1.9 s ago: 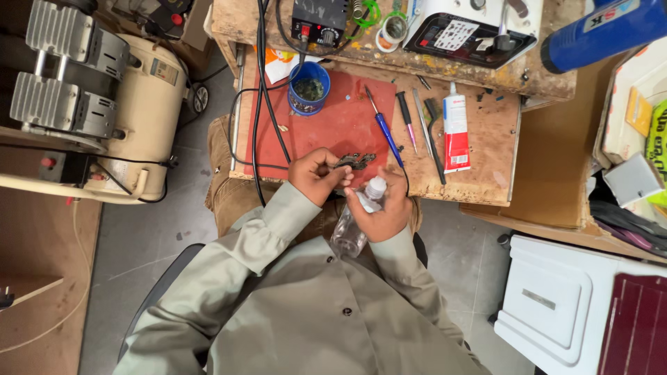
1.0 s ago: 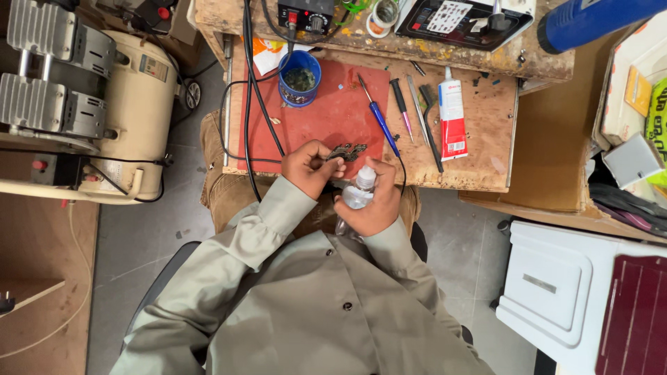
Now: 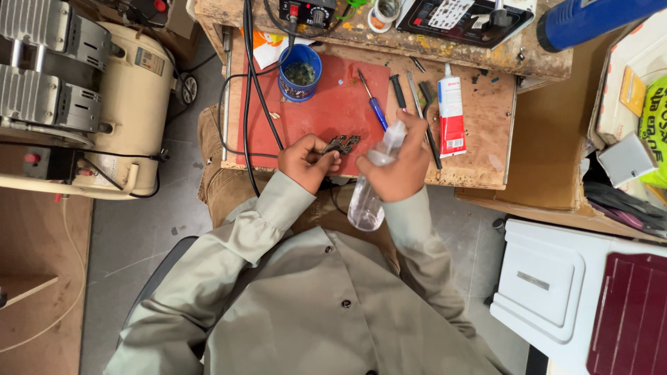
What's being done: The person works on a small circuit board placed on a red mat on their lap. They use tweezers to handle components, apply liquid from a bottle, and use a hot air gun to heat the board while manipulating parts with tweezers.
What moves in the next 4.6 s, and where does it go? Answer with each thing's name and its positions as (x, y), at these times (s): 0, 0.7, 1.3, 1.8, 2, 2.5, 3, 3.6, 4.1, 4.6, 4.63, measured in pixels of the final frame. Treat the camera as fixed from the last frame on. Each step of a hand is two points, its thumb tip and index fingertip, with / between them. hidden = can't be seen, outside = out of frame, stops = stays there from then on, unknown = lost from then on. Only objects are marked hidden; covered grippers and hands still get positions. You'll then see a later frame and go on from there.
small circuit board: (342, 145) (326, 130) (327, 130) (327, 129) (327, 131) (328, 130) (329, 130) stops
clear plastic spray bottle: (375, 181) (374, 189) (393, 164) (391, 168) (386, 170) (378, 153) (375, 145) (453, 139) (547, 114) (539, 119) (539, 119)
left hand: (334, 153)/(329, 154) (320, 140)/(315, 142) (321, 140)/(315, 142) (320, 140)/(316, 142) (321, 139)/(316, 141) (321, 140)/(316, 142) (323, 140)/(317, 142) (320, 141)/(315, 143) (326, 144)/(319, 146) stops
right hand: (361, 153)/(400, 116) (358, 164)/(392, 128) (379, 140)/(416, 100) (377, 142)/(413, 101) (372, 141)/(406, 101) (363, 122)/(396, 83) (360, 117)/(391, 76) (450, 110)/(518, 66) (538, 110)/(625, 94) (572, 109)/(643, 129) (561, 113)/(622, 127)

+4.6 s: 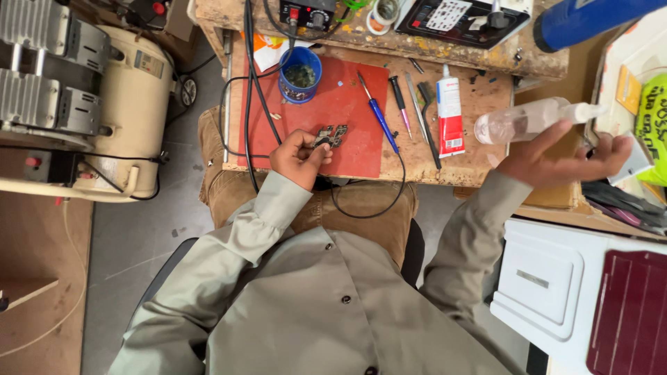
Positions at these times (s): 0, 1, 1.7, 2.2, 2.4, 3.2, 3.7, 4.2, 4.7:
small circuit board: (330, 136) (307, 116) (296, 110) (298, 112) (300, 115) (261, 96) (250, 92) (351, 178) (331, 161)
blue soldering iron: (379, 116) (372, 64) outside (355, 21) stops
black cleaning brush: (425, 121) (425, 121) (425, 121) (425, 121) (425, 121) (425, 121) (425, 121) (436, 117) (391, 136)
thin black soldering iron cord: (365, 217) (365, 217) (365, 217) (365, 217) (365, 217) (346, 159) (352, 204) stops
left hand: (325, 146)/(320, 148) (304, 130)/(300, 132) (295, 122)/(289, 125) (297, 124)/(290, 127) (299, 127)/(292, 128) (259, 109)/(249, 113) (247, 105)/(233, 108) (341, 182)/(339, 176) (325, 167)/(328, 155)
right hand: (557, 113)/(617, 126) (374, 81)/(381, 77) (356, 17)/(368, 18) (428, 65)/(417, 78) (466, 104)/(462, 109) (329, 158)/(310, 144) (378, 190)/(371, 140) (430, 146)/(437, 143) (394, 145)/(391, 137)

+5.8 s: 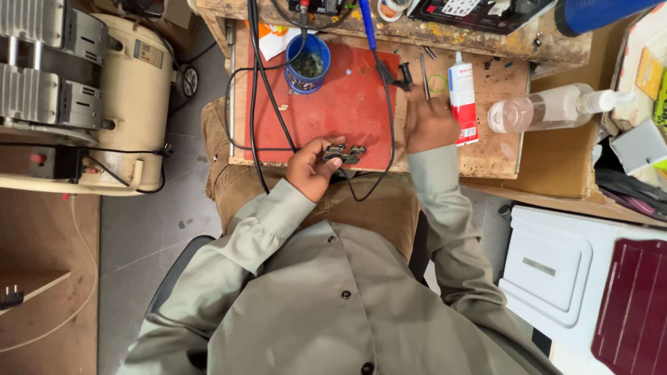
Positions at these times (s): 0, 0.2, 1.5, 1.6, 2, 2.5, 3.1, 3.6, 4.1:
black cleaning brush: (404, 87) (376, 111) (438, 77) (436, 73) (458, 73) (401, 108) (399, 73) (383, 90) (445, 66)
right hand: (412, 97)/(412, 86) (389, 122)/(388, 110) (441, 87)/(442, 79) (439, 83)/(438, 79) (464, 90)/(460, 84) (411, 118)/(407, 111) (404, 79)/(410, 82) (391, 97)/(393, 90) (448, 83)/(443, 88)

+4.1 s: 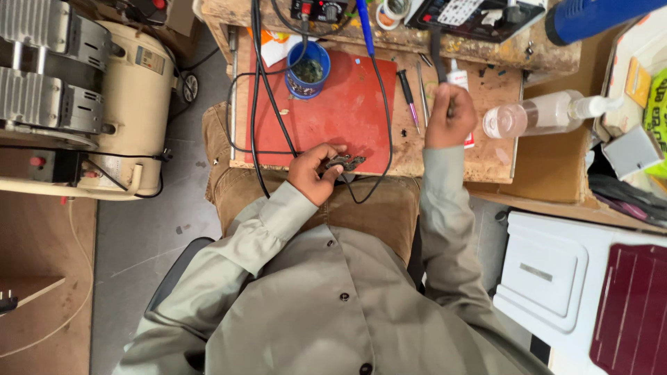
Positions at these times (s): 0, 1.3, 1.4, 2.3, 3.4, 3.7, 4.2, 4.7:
small circuit board: (344, 162) (343, 147) (344, 139) (347, 124) stops
blue soldering iron: (364, 17) (364, 17) (364, 17) (365, 6) outside (361, 0) (355, 4) (355, 4)
black cleaning brush: (441, 69) (440, 107) (439, 102) stops
thin black soldering iron cord: (359, 202) (359, 202) (359, 202) (343, 159) (250, 42) (250, 63) (277, 112) (277, 112)
left hand: (339, 167)/(334, 162) (339, 155)/(335, 151) (340, 148)/(334, 146) (337, 159)/(342, 154) (246, 50)/(228, 39) (275, 82)/(244, 42) (305, 146)/(271, 76) (307, 170)/(291, 132)
right hand: (444, 85)/(439, 90) (446, 122)/(448, 105) (443, 116)/(444, 98) (337, 170)/(337, 162) (343, 168)/(347, 162) (349, 167)/(353, 161) stops

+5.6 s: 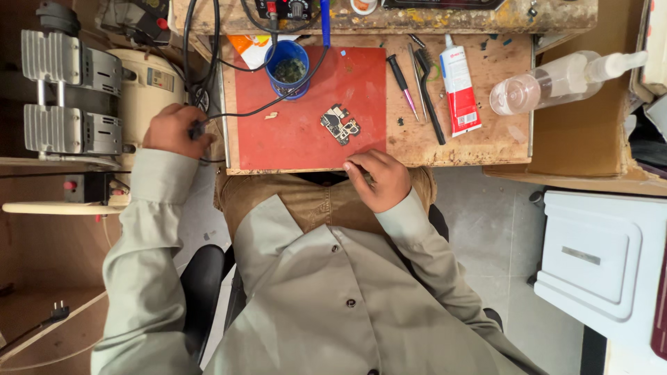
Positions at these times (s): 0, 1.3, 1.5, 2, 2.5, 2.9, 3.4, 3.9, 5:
black cleaning brush: (427, 95) (416, 93) (422, 93) (422, 91) (414, 85) stops
metal tweezers: (418, 82) (418, 82) (418, 82) (418, 82) (412, 67) (414, 74) (382, 129) (386, 131) (388, 136)
thick black looped cable: (201, 96) (203, 112) stops
left hand: (211, 137)/(201, 120) (346, 151)/(321, 112) (340, 149)/(323, 112) (336, 153)/(328, 112) (335, 156)/(325, 115) (335, 156)/(325, 116) (337, 156)/(326, 116) (337, 157)/(327, 117) (342, 150)/(316, 110)
right hand: (347, 165)/(350, 162) (428, 124)/(435, 114) (432, 123)/(437, 118) (436, 112)/(446, 99) (417, 86)/(421, 77) (429, 78)/(431, 76) (384, 137)/(390, 127) (383, 132)/(385, 126) (382, 139)/(377, 133)

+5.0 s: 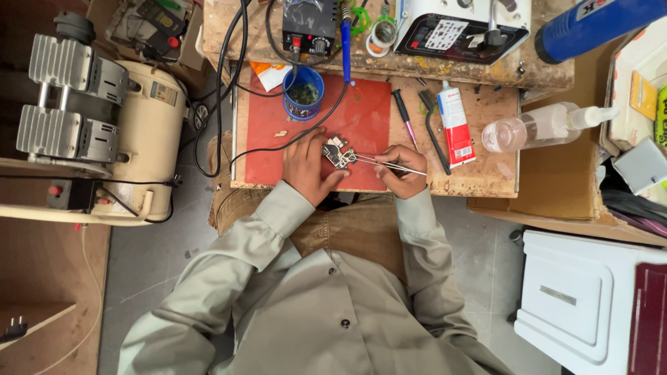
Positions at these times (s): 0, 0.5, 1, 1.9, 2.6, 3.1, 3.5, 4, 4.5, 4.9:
metal tweezers: (391, 165) (385, 174) (381, 185) (383, 182) (405, 165) (393, 164) (381, 164) (359, 188) (351, 189) (348, 191)
left hand: (346, 174)/(326, 136) (346, 173)/(325, 138) (346, 173)/(326, 139) (344, 175)/(326, 139) (330, 171)/(339, 166) (336, 174)/(334, 138) stops
right hand: (383, 167)/(379, 161) (371, 170)/(376, 171) (364, 176)/(367, 175) (362, 168)/(369, 174) (402, 158)/(404, 163) (381, 163)/(382, 154) (367, 161)/(369, 158) (348, 175)/(356, 172) (345, 175)/(351, 175) (343, 175)/(349, 178)

